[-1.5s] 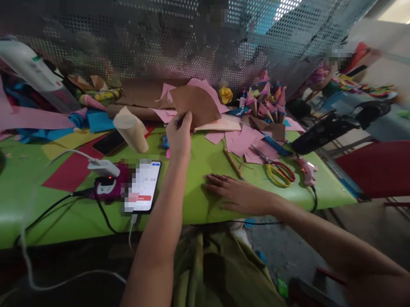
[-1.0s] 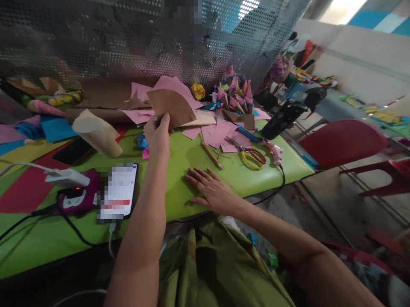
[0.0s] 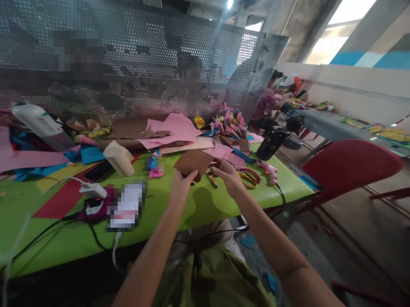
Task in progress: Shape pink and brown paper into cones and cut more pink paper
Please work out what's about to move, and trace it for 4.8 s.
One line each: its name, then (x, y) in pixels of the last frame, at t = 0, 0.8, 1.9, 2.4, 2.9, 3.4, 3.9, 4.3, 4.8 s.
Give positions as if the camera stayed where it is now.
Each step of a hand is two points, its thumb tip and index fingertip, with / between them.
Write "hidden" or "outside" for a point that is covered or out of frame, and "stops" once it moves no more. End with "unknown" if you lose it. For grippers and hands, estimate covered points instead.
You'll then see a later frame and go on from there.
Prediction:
fan-shaped brown paper: (194, 163) (187, 177) (198, 194) (189, 203) stops
yellow pencil: (213, 180) (213, 180) (213, 180) (223, 179) (237, 177) (207, 185) (229, 183) (224, 175) (219, 186)
left hand: (198, 170)/(192, 167) (191, 184)/(183, 180) (200, 220)/(202, 202) (199, 214)/(200, 198) (199, 213)/(200, 201) (196, 224)/(197, 207) (185, 225)/(191, 209) stops
right hand: (211, 168)/(210, 163) (227, 181)/(226, 186) (235, 177)/(235, 185) (217, 180)/(210, 178) (224, 178)/(229, 175) (205, 189)/(198, 187) (226, 189)/(219, 179) (219, 183)/(214, 173) (216, 196)/(208, 185)

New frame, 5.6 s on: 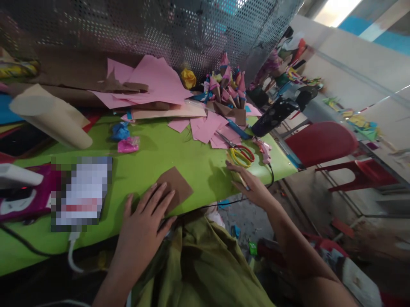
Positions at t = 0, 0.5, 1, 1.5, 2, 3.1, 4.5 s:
yellow pencil: (240, 173) (227, 162) (212, 149) (213, 150) (213, 150) (212, 150) (217, 153)
left hand: (169, 213)/(177, 191) (184, 204)/(187, 185) (196, 196)/(193, 178) (197, 197)/(190, 176) (196, 197)/(190, 176) unknown

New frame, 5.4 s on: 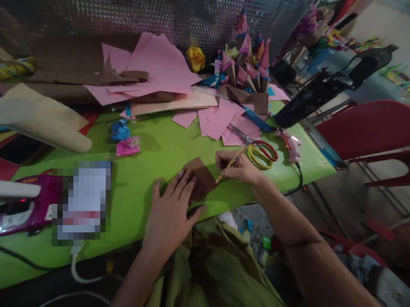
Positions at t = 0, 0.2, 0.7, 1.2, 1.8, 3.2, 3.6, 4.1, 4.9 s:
yellow pencil: (233, 161) (233, 163) (229, 153) (224, 153) (225, 153) (229, 158) (229, 164) (224, 153) (226, 156)
right hand: (221, 174)/(226, 172) (222, 176)/(227, 173) (210, 158)/(214, 155) (204, 158)/(209, 156) (206, 158)/(210, 157) (213, 167)/(217, 166) (220, 178)/(223, 175) (205, 158)/(210, 157) (207, 165)/(212, 165)

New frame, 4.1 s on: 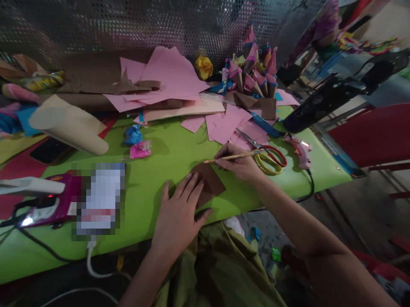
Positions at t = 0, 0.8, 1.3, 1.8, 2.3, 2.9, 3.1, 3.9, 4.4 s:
yellow pencil: (232, 157) (233, 160) (235, 169) (229, 158) (228, 160) (233, 173) (233, 173) (225, 162) (229, 174)
left hand: (211, 206)/(203, 182) (211, 207)/(204, 183) (210, 206)/(204, 181) (210, 207)/(204, 183) (211, 207)/(204, 183) (198, 199)/(201, 192) stops
right hand: (213, 161)/(218, 160) (215, 169)/(220, 168) (224, 184)/(228, 182) (211, 164)/(216, 162) (208, 165)/(213, 164) (218, 187)/(222, 185) (217, 185)/(222, 183) (206, 167)/(210, 167) (212, 187)/(215, 185)

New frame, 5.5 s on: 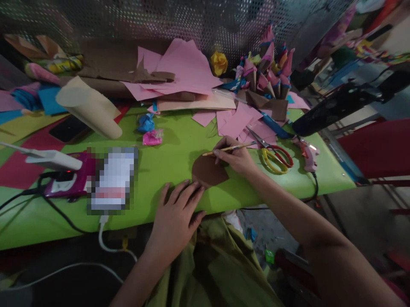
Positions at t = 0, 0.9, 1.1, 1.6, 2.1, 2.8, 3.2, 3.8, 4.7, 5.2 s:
yellow pencil: (229, 148) (231, 159) (232, 164) (232, 164) (227, 152) (229, 163) (229, 171) (224, 154) (225, 165) (225, 172)
right hand: (211, 150)/(218, 151) (212, 166)/(218, 166) (213, 173)/(218, 172) (213, 172)/(219, 171) (208, 154)/(215, 155) (210, 171)/(215, 171) (212, 184)/(216, 182) (206, 157)/(211, 157) (205, 173)/(211, 173) (208, 183)/(212, 182)

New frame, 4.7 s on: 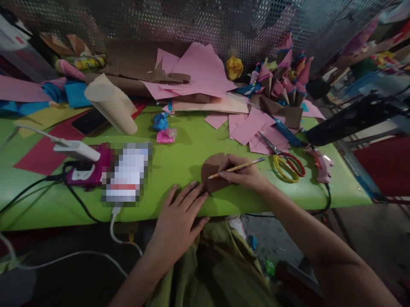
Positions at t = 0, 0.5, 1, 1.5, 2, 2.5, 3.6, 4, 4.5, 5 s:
yellow pencil: (236, 168) (237, 174) (232, 161) (234, 169) (234, 177) (241, 164) (234, 168) (246, 163) (248, 164) (232, 173)
left hand: (207, 215)/(209, 194) (207, 214)/(208, 195) (208, 216)/(208, 194) (206, 215)/(208, 194) (204, 214)/(206, 197) (205, 206)/(208, 188) (208, 206)/(211, 188) stops
right hand: (216, 174)/(221, 175) (218, 184)/(222, 183) (214, 163)/(217, 164) (214, 174)/(219, 175) (217, 188)/(220, 187) (224, 167)/(226, 167) (220, 167)/(223, 168) (232, 160)/(235, 162) (232, 161)/(236, 164) (217, 174)/(219, 175)

